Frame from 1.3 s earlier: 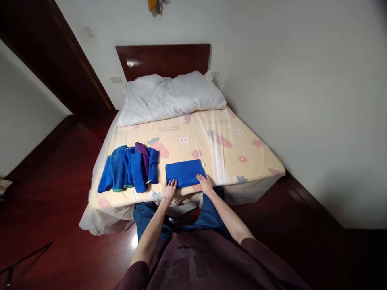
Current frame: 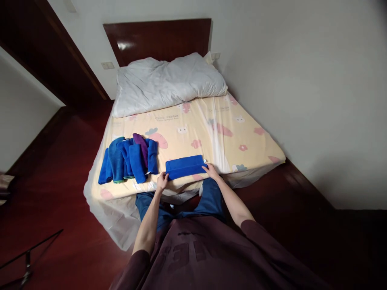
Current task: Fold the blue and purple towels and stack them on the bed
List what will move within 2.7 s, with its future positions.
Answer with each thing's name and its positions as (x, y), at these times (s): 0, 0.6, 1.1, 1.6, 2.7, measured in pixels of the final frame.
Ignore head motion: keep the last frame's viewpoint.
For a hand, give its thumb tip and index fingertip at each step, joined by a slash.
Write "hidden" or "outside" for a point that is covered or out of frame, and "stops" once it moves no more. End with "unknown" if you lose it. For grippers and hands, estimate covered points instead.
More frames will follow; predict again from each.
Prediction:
left hand: (168, 174)/(168, 174) (168, 174)/(166, 171) (181, 182)/(184, 174) (174, 177)/(180, 169) (166, 182)/(171, 176)
right hand: (202, 166)/(202, 166) (204, 167)/(204, 161) (198, 177)/(193, 170) (199, 172)/(193, 165) (203, 173)/(200, 169)

